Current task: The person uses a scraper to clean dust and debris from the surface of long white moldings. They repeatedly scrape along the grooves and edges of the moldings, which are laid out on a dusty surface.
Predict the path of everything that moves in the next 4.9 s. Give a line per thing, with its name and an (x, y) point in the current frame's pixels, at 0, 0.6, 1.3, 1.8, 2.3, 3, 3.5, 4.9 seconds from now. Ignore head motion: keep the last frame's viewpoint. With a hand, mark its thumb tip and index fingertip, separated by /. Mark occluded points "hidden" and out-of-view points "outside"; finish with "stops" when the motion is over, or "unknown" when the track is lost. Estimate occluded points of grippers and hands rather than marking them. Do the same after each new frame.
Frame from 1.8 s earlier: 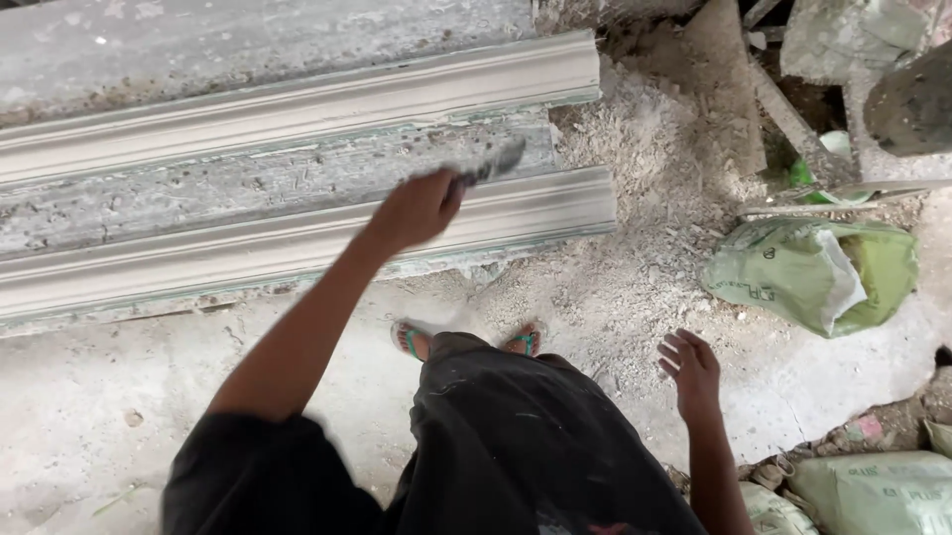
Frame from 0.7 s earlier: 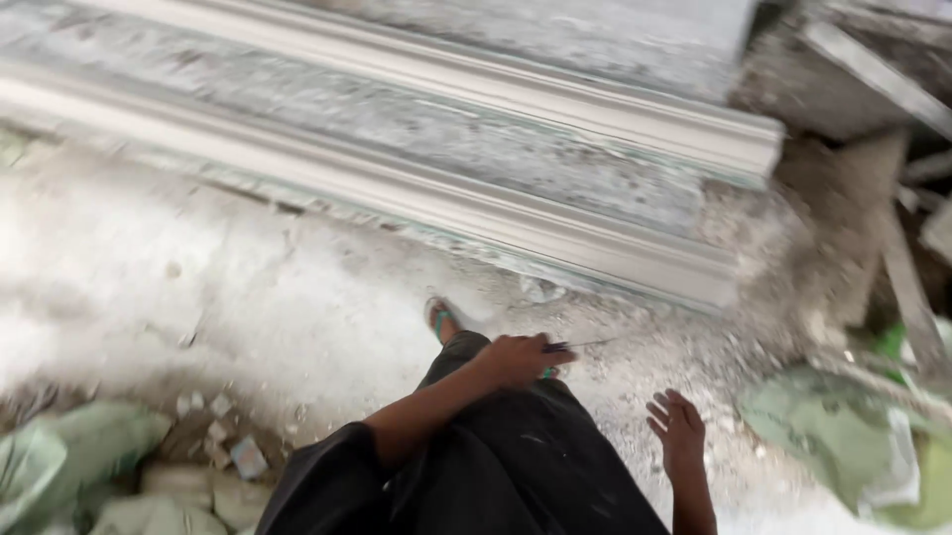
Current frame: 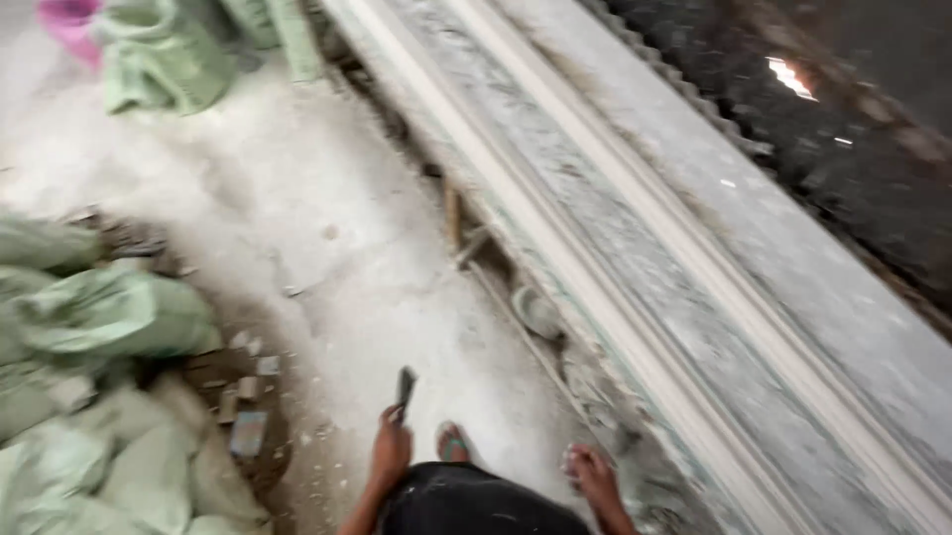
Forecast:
metal scraper with purple handle: (403, 395) (362, 278) (292, 43) outside outside outside outside outside
left hand: (402, 428)/(395, 405) (365, 297)/(360, 291) (289, 44)/(302, 58) outside outside outside outside outside
right hand: (579, 453)/(574, 450) (427, 269)/(429, 270) (354, 45)/(357, 53) outside outside outside outside outside

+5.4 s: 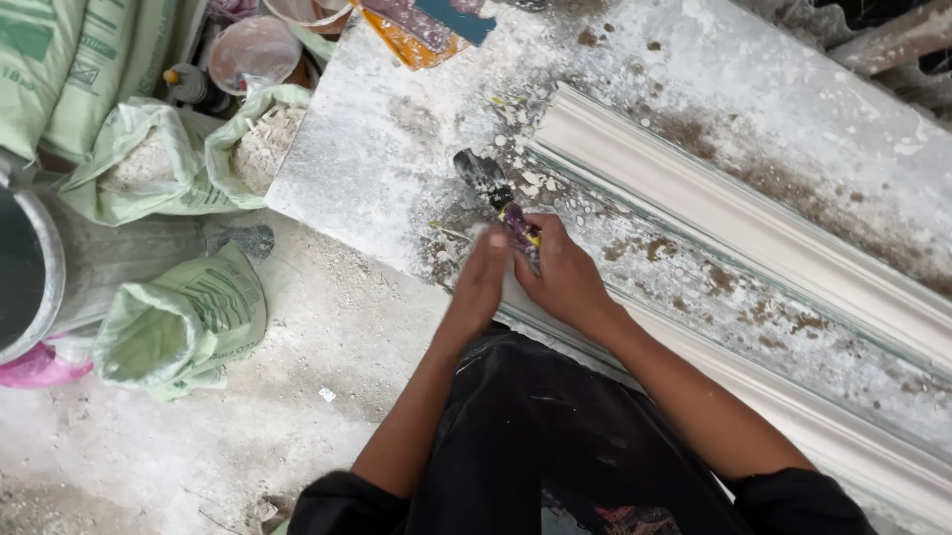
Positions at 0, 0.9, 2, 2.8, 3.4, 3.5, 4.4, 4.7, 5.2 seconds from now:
metal scraper with purple handle: (500, 199) (358, 96) (508, 249) (585, 285) (618, 295) (643, 307) (827, 402) (909, 444) outside
left hand: (498, 239)/(515, 233) (362, 127)/(353, 107) (459, 228)/(492, 224) (549, 261)/(579, 268) (583, 273)/(611, 278) (610, 282)/(635, 285) (795, 379)/(810, 377) (883, 424)/(894, 422) outside
right hand: (512, 255)/(531, 222) (670, 309)/(676, 294) (740, 425)/(802, 455) (723, 420)/(792, 454) (724, 410)/(791, 442) (725, 410)/(793, 443) (738, 438)/(788, 436) outside/(894, 529) outside

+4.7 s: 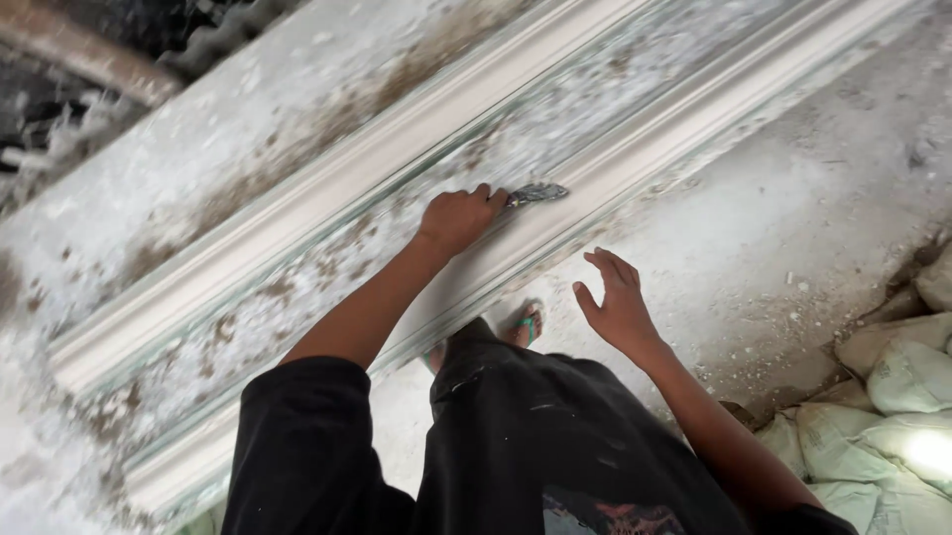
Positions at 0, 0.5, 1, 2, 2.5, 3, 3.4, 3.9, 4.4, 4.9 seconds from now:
metal scraper with purple handle: (521, 196) (732, 87) (863, 15) outside outside outside outside outside outside outside
left hand: (485, 211)/(497, 197) (694, 106)/(703, 86) (829, 30)/(830, 17) outside outside outside outside outside outside outside
right hand: (576, 288)/(587, 256) (786, 186)/(795, 157) (933, 110)/(934, 90) outside outside outside outside outside outside outside

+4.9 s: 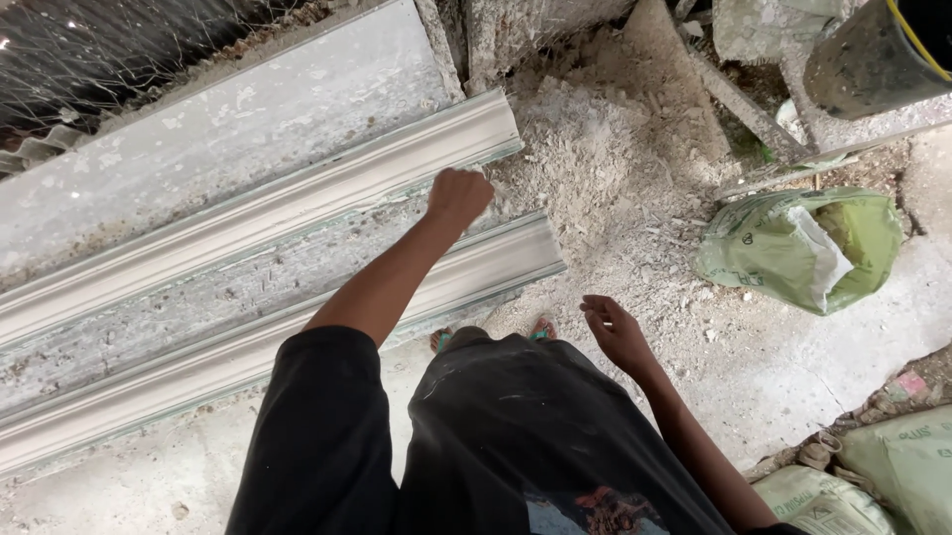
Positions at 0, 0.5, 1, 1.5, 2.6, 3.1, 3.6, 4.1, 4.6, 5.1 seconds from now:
metal scraper with purple handle: (482, 209) (469, 201) (333, 329) outside outside outside outside outside outside outside
left hand: (469, 196)/(468, 205) (452, 205)/(461, 198) (343, 360)/(352, 356) outside outside outside outside outside outside outside
right hand: (587, 315)/(584, 301) (580, 313)/(577, 297) (517, 321)/(512, 306) (291, 472)/(287, 460) outside outside outside outside outside outside

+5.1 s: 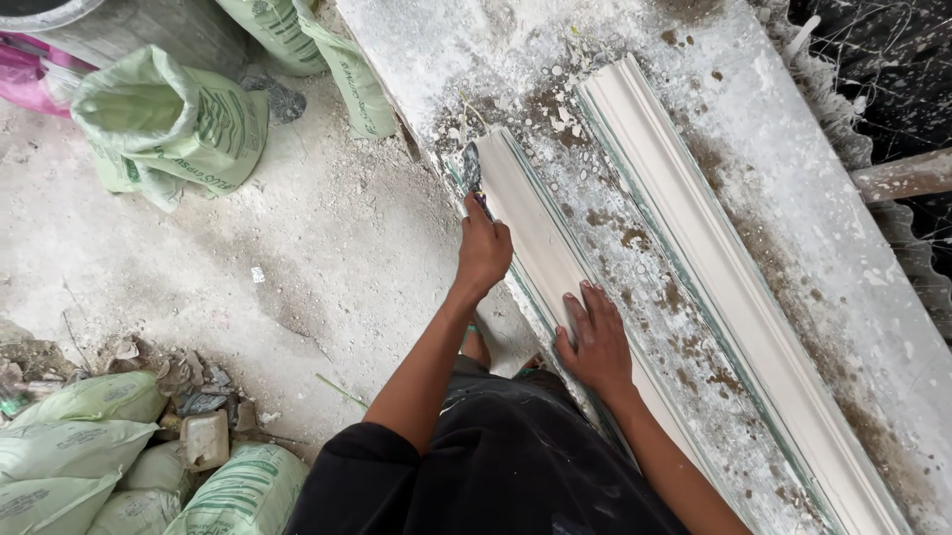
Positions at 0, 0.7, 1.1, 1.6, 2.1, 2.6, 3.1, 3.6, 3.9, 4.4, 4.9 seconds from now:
metal scraper with purple handle: (473, 180) (479, 180) (453, 160) outside (487, 58) (508, 222) (501, 234) (523, 278) (523, 270) (543, 322) (560, 349)
left hand: (496, 225)/(466, 195) (497, 213)/(469, 181) (474, 181)/(447, 158) outside (456, 71)/(464, 47) (473, 208)/(493, 203) (453, 221)/(472, 228) (477, 271)/(496, 277) (475, 264)/(495, 267) (505, 319)/(524, 322) (516, 340)/(534, 346)
right hand: (560, 328)/(570, 295) (570, 325)/(578, 292) (570, 325)/(580, 294) (591, 325)/(620, 303) (581, 380)/(614, 381) (571, 396)/(610, 428) (568, 401)/(606, 425) (567, 405)/(608, 428) (569, 405)/(611, 426) (559, 409)/(608, 426) (555, 415)/(607, 431)

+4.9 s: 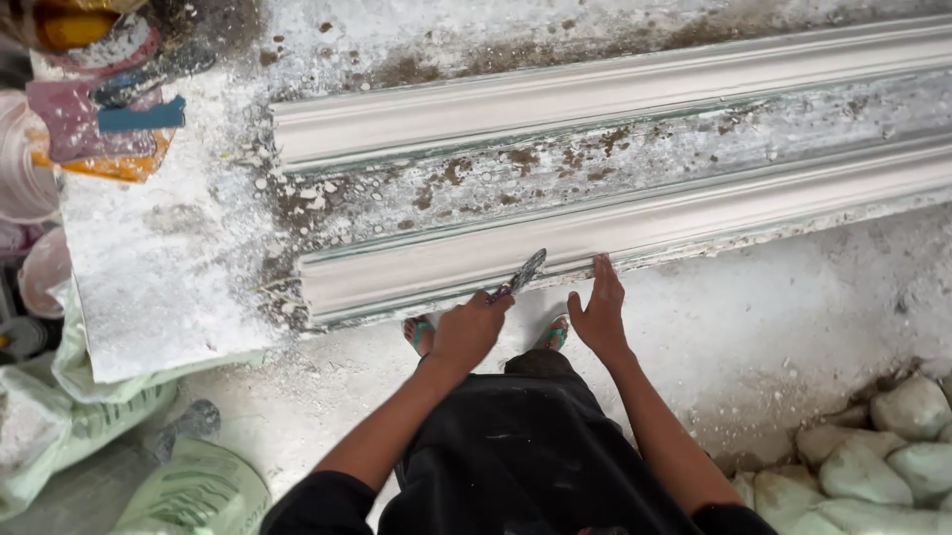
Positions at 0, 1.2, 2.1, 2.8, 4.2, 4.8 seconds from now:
metal scraper with purple handle: (518, 279) (532, 280) (595, 268) (659, 253) (823, 218) (882, 214)
left hand: (499, 316)/(509, 301) (515, 316)/(521, 306) (580, 302)/(586, 289) (641, 286)/(650, 275) (811, 247)/(811, 237) (866, 243)/(868, 234)
right hand: (573, 296)/(598, 258) (684, 245)/(735, 224) (710, 243)/(743, 223) (722, 245)/(742, 223) (877, 240)/(877, 222) (926, 266)/(913, 259)

